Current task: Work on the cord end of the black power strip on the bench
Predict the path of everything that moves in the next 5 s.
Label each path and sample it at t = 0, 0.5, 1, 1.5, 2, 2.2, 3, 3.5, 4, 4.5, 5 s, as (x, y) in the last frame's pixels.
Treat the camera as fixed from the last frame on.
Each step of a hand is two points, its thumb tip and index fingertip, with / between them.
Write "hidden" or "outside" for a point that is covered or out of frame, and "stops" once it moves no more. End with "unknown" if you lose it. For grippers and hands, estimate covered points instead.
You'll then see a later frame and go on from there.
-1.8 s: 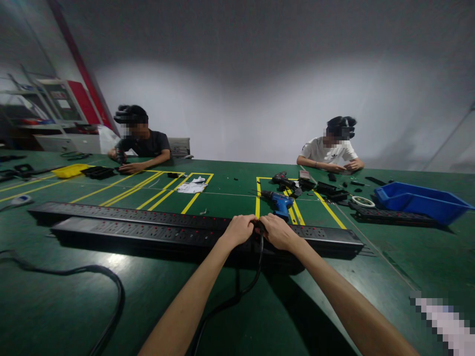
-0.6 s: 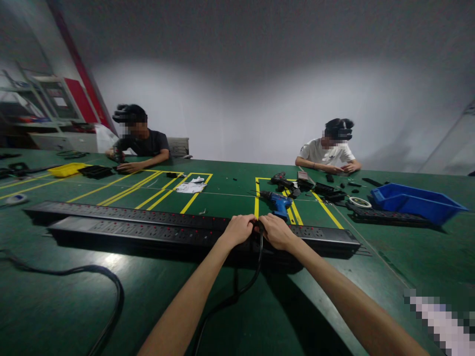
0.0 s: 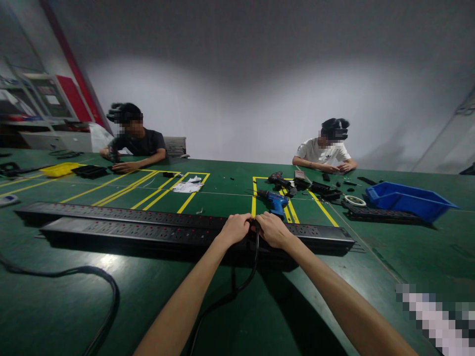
black plug with power cord: (255, 224) (255, 224) (256, 225) (256, 226) (256, 225) (256, 225) (260, 223) (262, 224) (289, 239) (287, 243) (287, 243)
right hand: (259, 228)/(259, 226) (254, 225)/(258, 220) (252, 224)/(257, 221) (253, 223)/(258, 222) (252, 221)/(258, 222) (252, 221)/(258, 223) (254, 221)/(261, 220) (259, 229)/(259, 219) (302, 247)/(283, 237) (298, 234)/(292, 232) (353, 223)/(345, 224)

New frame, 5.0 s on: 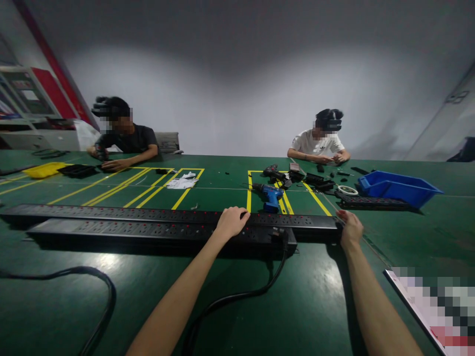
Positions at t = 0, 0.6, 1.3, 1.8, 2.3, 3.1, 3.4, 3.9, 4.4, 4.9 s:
black plug with power cord: (281, 233) (281, 233) (281, 233) (281, 233) (281, 233) (274, 225) (251, 207) (247, 212) (250, 213) (245, 212)
extra-long black power strip: (185, 218) (183, 217) (176, 217) stops
left hand: (251, 213)/(248, 212) (251, 212)/(245, 213) (238, 210)/(232, 211) (239, 210)/(238, 213) (250, 209)/(254, 206) (271, 228)/(282, 221) (253, 211)/(256, 202) (251, 214)/(254, 206) stops
right hand: (344, 211)/(337, 213) (336, 214)/(333, 214) (327, 213)/(321, 214) (329, 214)/(323, 214) (326, 214)/(325, 213) stops

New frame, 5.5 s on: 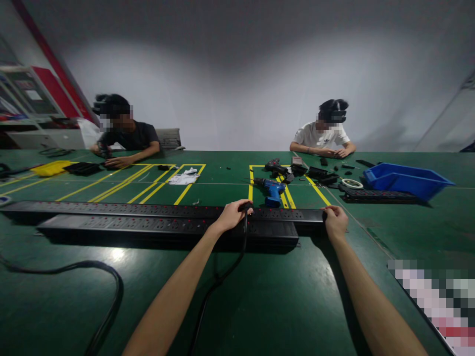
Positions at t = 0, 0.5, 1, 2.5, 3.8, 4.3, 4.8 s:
right hand: (327, 208)/(326, 208) (327, 208)/(326, 208) (327, 208)/(326, 208) (270, 203)/(271, 201) (256, 212)/(260, 213) stops

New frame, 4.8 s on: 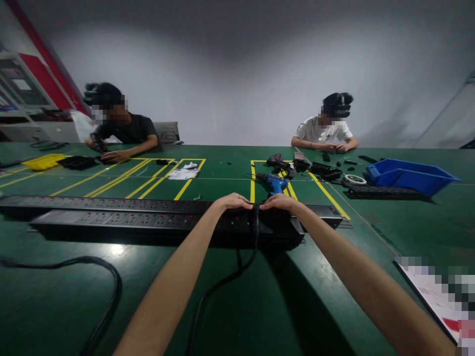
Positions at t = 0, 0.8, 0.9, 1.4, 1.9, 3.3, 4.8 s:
right hand: (260, 208)/(264, 207) (272, 203)/(267, 203) (272, 203)/(267, 203) (272, 203)/(267, 203) (272, 203)/(267, 203) (261, 214)/(257, 205) (260, 210)/(253, 203)

